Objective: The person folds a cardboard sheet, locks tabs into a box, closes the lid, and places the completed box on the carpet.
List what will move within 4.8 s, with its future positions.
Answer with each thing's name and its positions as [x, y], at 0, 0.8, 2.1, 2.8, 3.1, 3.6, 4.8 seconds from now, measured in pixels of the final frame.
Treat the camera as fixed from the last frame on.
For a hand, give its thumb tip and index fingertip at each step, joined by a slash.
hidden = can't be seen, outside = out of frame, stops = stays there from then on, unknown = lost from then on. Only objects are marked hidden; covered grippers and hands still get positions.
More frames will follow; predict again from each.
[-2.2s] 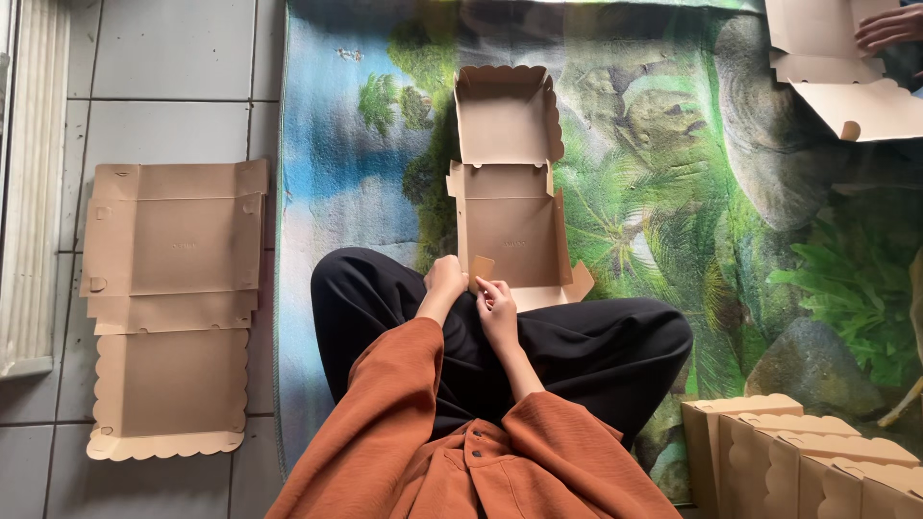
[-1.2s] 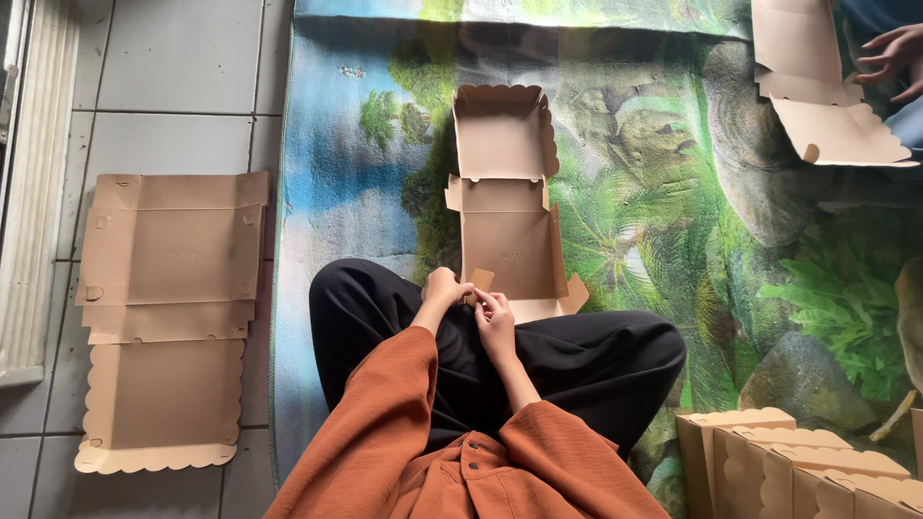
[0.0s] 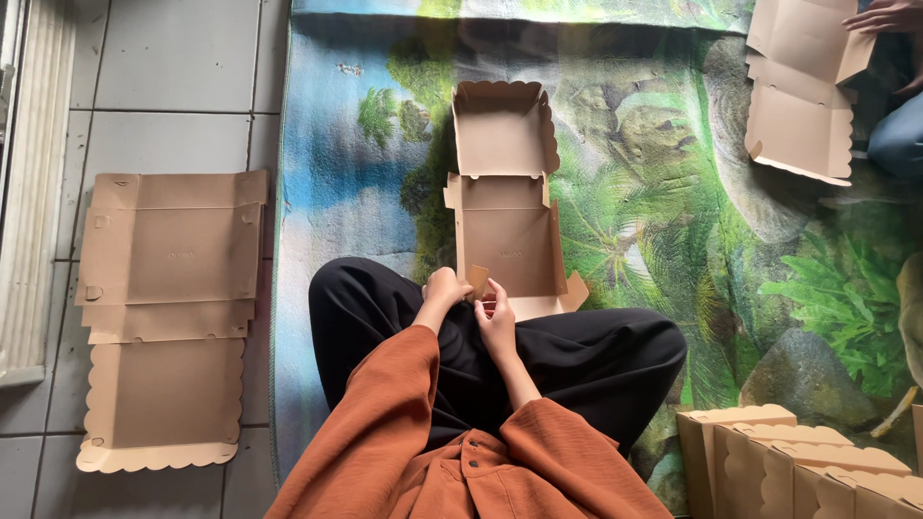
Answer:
left hand: [471, 290]/[455, 283] [476, 285]/[463, 279] [478, 284]/[468, 280] [481, 280]/[468, 278] [481, 279]/[469, 277] [482, 279]/[473, 273] [476, 283]/[467, 278]
right hand: [477, 303]/[491, 280] [477, 284]/[481, 282] [474, 290]/[479, 285] [476, 284]/[480, 280] stops

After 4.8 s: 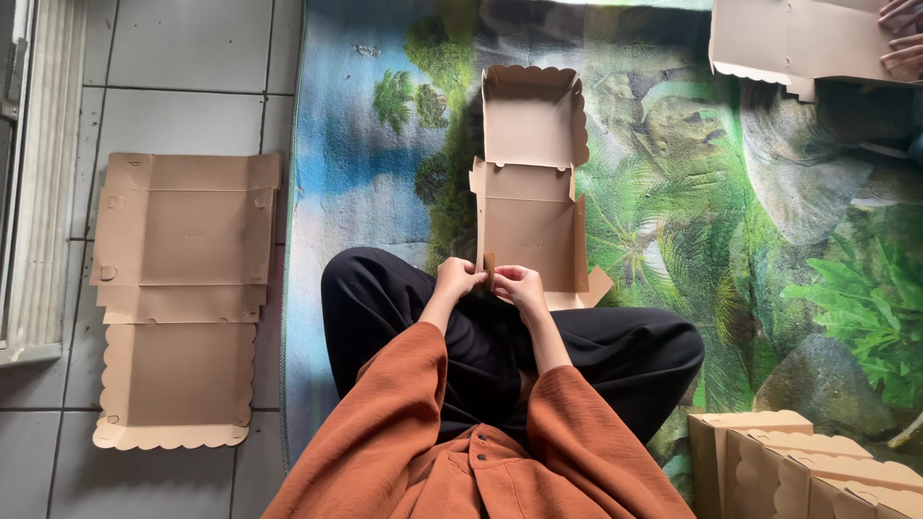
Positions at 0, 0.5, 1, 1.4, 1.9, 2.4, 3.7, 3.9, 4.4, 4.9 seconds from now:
right hand: [489, 275]/[494, 269] [484, 278]/[490, 270] [484, 275]/[486, 268] [484, 274]/[484, 269] [495, 284]/[491, 268] [616, 264]/[611, 252] [610, 261]/[609, 254] stops

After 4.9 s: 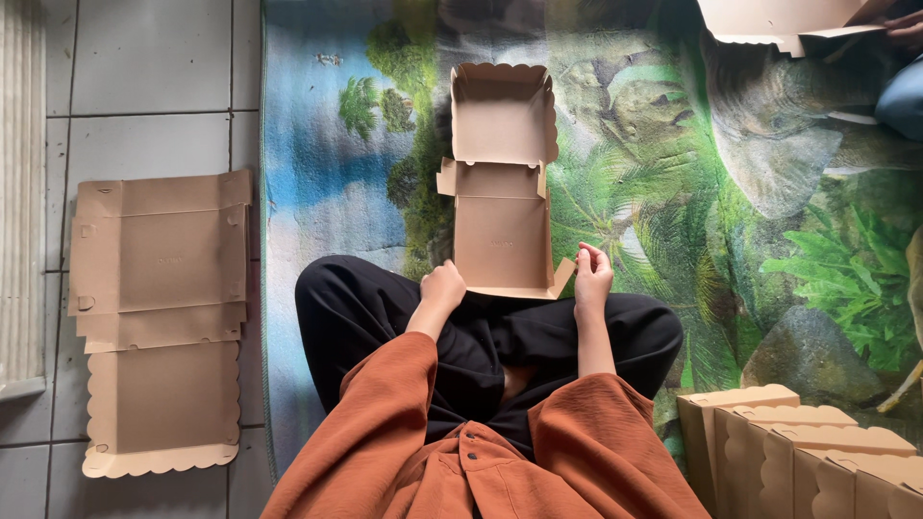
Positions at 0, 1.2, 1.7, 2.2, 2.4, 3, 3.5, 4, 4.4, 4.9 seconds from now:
brown cardboard box with scalloped lid: [500, 183] [499, 186] [494, 183] [482, 179] stops
left hand: [451, 274]/[448, 271] [543, 301]/[537, 291] [526, 311]/[524, 307] [510, 293]/[505, 295] [502, 278]/[497, 269] stops
right hand: [582, 250]/[580, 243] [535, 272]/[541, 269] [548, 263]/[552, 265] [545, 259]/[547, 263] [534, 261]/[536, 264] [500, 271]/[505, 270] stops

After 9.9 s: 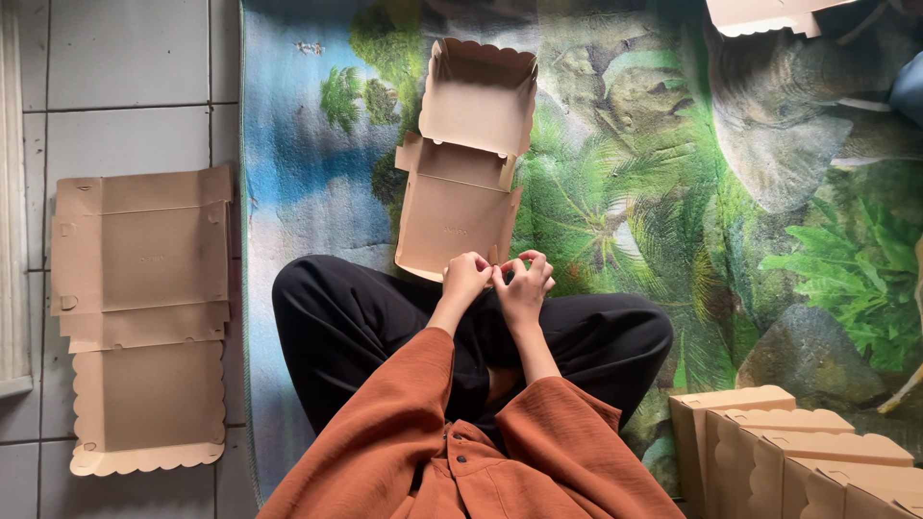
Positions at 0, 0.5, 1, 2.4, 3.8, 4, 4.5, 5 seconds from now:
left hand: [491, 269]/[489, 271] [500, 273]/[497, 274] [497, 272]/[496, 273] [470, 247]/[466, 243] [420, 257]/[415, 253] stops
right hand: [496, 273]/[506, 277] [507, 273]/[516, 278] [503, 280]/[514, 285] [498, 271]/[510, 272] [506, 268]/[517, 275] [512, 270]/[515, 273] [506, 272]/[514, 279] [516, 268]/[516, 274]

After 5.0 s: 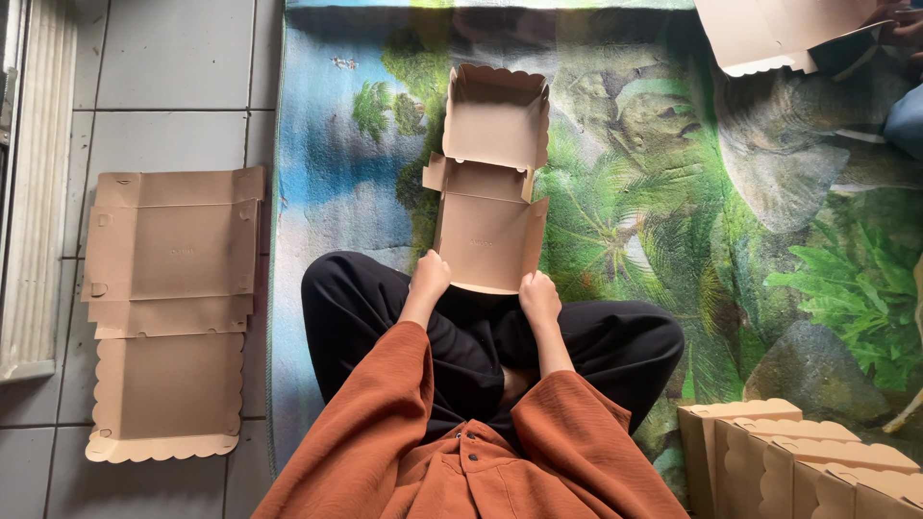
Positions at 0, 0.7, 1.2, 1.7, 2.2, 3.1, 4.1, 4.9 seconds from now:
left hand: [441, 264]/[434, 261] [441, 264]/[435, 263] [442, 263]/[435, 262] [440, 268]/[437, 267] [439, 271]/[439, 269] [439, 271]/[437, 269] [414, 215]/[414, 212] [438, 215]/[437, 208]
right hand: [531, 275]/[530, 282] [532, 273]/[530, 280] [529, 277]/[540, 267] [533, 279]/[539, 275] [537, 275]/[534, 268] [533, 275]/[531, 270] [517, 243]/[499, 231] [435, 166]/[443, 173]

